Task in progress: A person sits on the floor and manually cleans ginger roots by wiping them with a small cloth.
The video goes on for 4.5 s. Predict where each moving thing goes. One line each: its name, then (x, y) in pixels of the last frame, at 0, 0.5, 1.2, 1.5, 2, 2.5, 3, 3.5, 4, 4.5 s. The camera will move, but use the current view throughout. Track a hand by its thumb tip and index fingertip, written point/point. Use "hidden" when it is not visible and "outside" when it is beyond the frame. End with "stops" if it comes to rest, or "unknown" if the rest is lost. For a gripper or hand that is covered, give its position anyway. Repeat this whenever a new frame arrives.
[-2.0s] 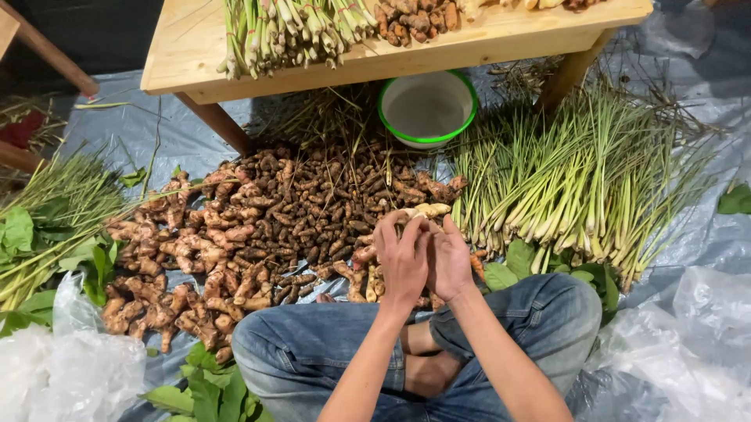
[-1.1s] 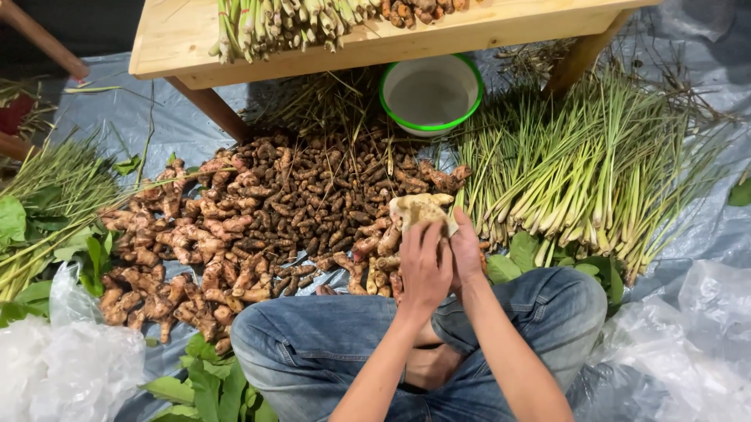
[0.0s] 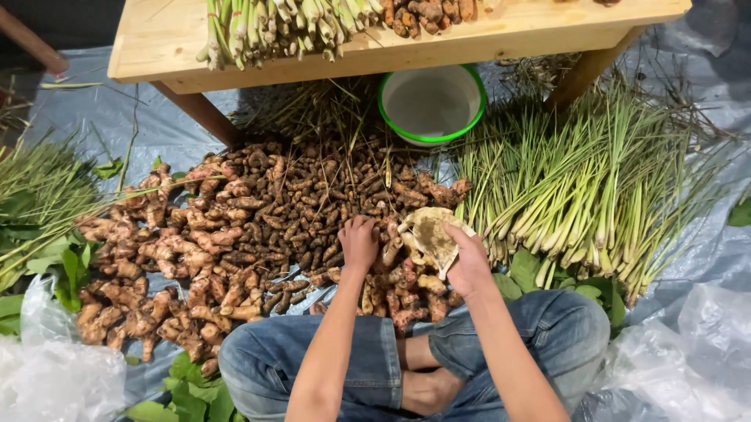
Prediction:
small stained white cloth: (433, 237) (433, 239) (434, 243) (438, 245) (427, 246) (430, 248) (429, 253) (430, 248) stops
small brown ginger root: hidden hidden (376, 219) (365, 218) (388, 231) (403, 243) stops
left hand: (377, 228)/(375, 223) (384, 230)/(384, 222) (383, 232)/(379, 209) (370, 221)/(363, 211) (395, 239)/(384, 220) (398, 254)/(407, 236) (393, 239)/(391, 228) (398, 240)/(396, 230) (400, 237)/(395, 229) (400, 238)/(399, 242)
right hand: (444, 219)/(466, 229) (447, 226)/(446, 224) (451, 230)/(447, 229) (453, 231)/(455, 230) (423, 237)/(429, 229) (423, 231)/(423, 229) (422, 223)/(439, 230) (406, 256)/(405, 244) (408, 257)/(410, 248) (410, 254)/(424, 261)

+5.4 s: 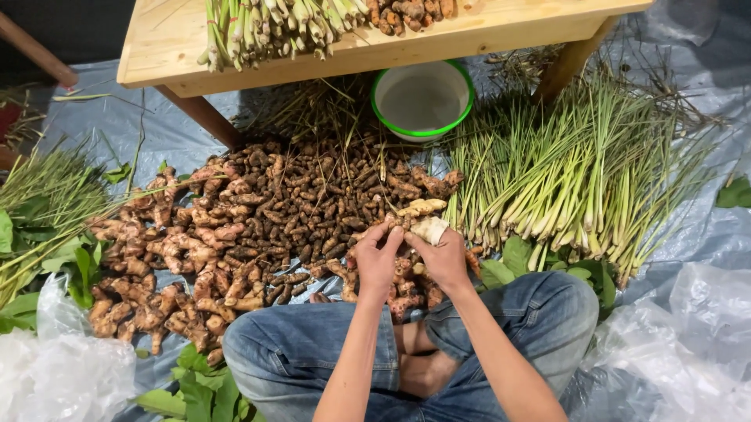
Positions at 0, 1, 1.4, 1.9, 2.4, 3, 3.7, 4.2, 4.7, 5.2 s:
left hand: (396, 226)/(393, 220) (401, 230)/(401, 227) (391, 229)/(394, 222) (394, 229)/(399, 222) (384, 229)/(390, 222) (393, 233)/(398, 225) (401, 238)/(404, 225) (403, 240)/(404, 225) (392, 239)/(398, 227) (393, 240)/(396, 218)
right hand: (404, 236)/(409, 235) (407, 232)/(413, 240) (420, 228)/(418, 240) (400, 232)/(411, 242) (410, 227)/(410, 239) (400, 235)/(410, 244) (409, 234)/(412, 243) (413, 233)/(420, 251) (405, 233)/(411, 246) (422, 227)/(420, 239)

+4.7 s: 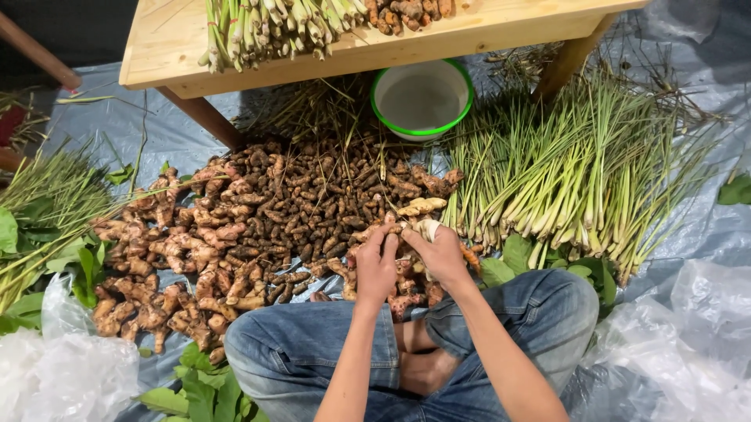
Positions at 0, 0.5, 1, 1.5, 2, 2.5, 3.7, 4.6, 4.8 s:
left hand: (391, 238)/(397, 225) (392, 239)/(395, 217) (390, 239)/(402, 232) (391, 239)/(397, 230) (396, 239)/(392, 218) (396, 237)/(391, 217) (395, 248)/(387, 220) (405, 247)/(400, 220) (404, 253)/(402, 219)
right hand: (405, 231)/(410, 244) (421, 225)/(419, 237) (408, 245)/(412, 248) (409, 239)/(419, 239) (419, 228)/(414, 232) (407, 233)/(410, 230) (398, 242)/(401, 238) (408, 231)/(405, 231) (409, 232)/(407, 237)

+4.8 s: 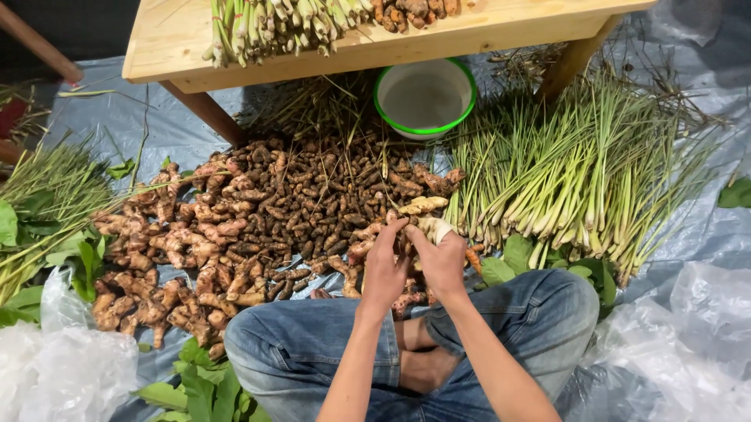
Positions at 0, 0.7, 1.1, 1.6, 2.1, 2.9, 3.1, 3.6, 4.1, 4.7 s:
left hand: (408, 250)/(406, 216) (407, 242)/(404, 224) (395, 235)/(398, 218) (399, 237)/(401, 226) (390, 233)/(399, 223) (387, 234)/(397, 223) (385, 234)/(394, 222) (407, 246)/(406, 220) (408, 251)/(405, 225) (406, 252)/(406, 239)
right hand: (412, 229)/(410, 234) (415, 230)/(413, 242) (423, 229)/(415, 237) (414, 232)/(416, 240) (406, 226)/(408, 240) (425, 227)/(419, 238) (405, 229)/(408, 239) (415, 232)/(421, 249) (416, 233)/(419, 244) (421, 238)/(430, 242)

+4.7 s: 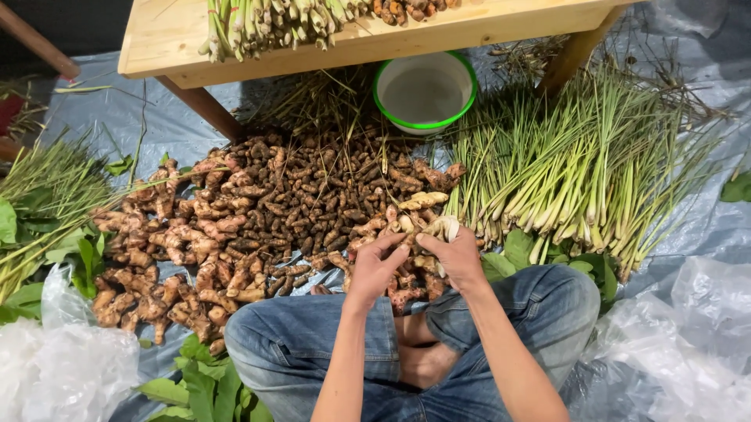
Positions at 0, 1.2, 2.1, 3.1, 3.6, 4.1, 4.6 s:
small stained white cloth: (440, 231) (428, 247) (426, 248) (423, 250) (417, 253) (421, 251) (425, 248)
small brown ginger root: (408, 237) (396, 242) (399, 237) (381, 243) (382, 246) (390, 239) (385, 234)
left hand: (405, 248)/(405, 235) (394, 238)/(405, 253) (399, 231)/(413, 244) (367, 230)/(391, 224) (372, 239)/(392, 240) (392, 233)/(407, 237) (377, 224)/(379, 224)
right hand: (420, 233)/(429, 238) (410, 259)/(420, 261) (410, 259)/(419, 252) (407, 258)/(408, 256) (393, 276)/(398, 263) (397, 269)/(409, 267) (407, 250)/(409, 257)

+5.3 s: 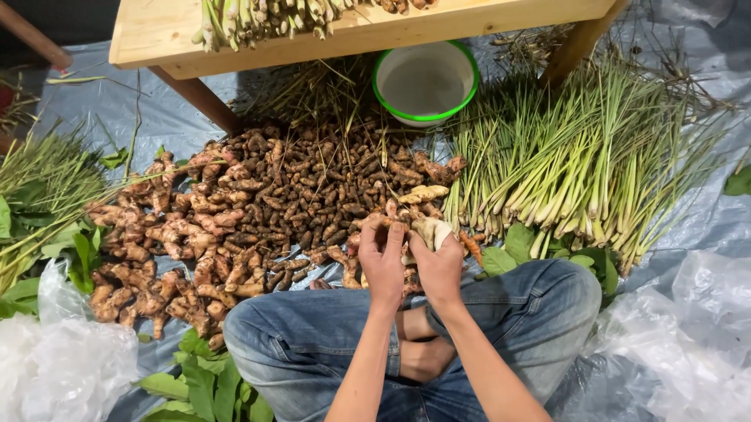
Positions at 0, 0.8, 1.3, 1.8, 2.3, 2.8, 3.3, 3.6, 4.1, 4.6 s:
small stained white cloth: (432, 232) (428, 232) (429, 232) (428, 231) (421, 222) (417, 231) (422, 240) (428, 251) (425, 245) (424, 230)
small brown ginger root: (395, 223) (394, 222) (393, 222) (391, 219) (387, 210) (379, 213) (396, 221) stops
left hand: (395, 222)/(397, 225) (390, 221)/(390, 218) (395, 226)/(395, 227) (393, 223)/(395, 217) (385, 217)/(385, 206) (377, 216)/(379, 204) (397, 226)/(408, 223) (391, 221)/(400, 218) stops
right hand: (415, 231)/(417, 237) (420, 232)/(422, 227) (415, 229)/(415, 226) (411, 227)/(407, 228) (409, 215)/(401, 220) (422, 233)/(421, 234) (423, 244)/(412, 245) (423, 237)/(408, 240) stops

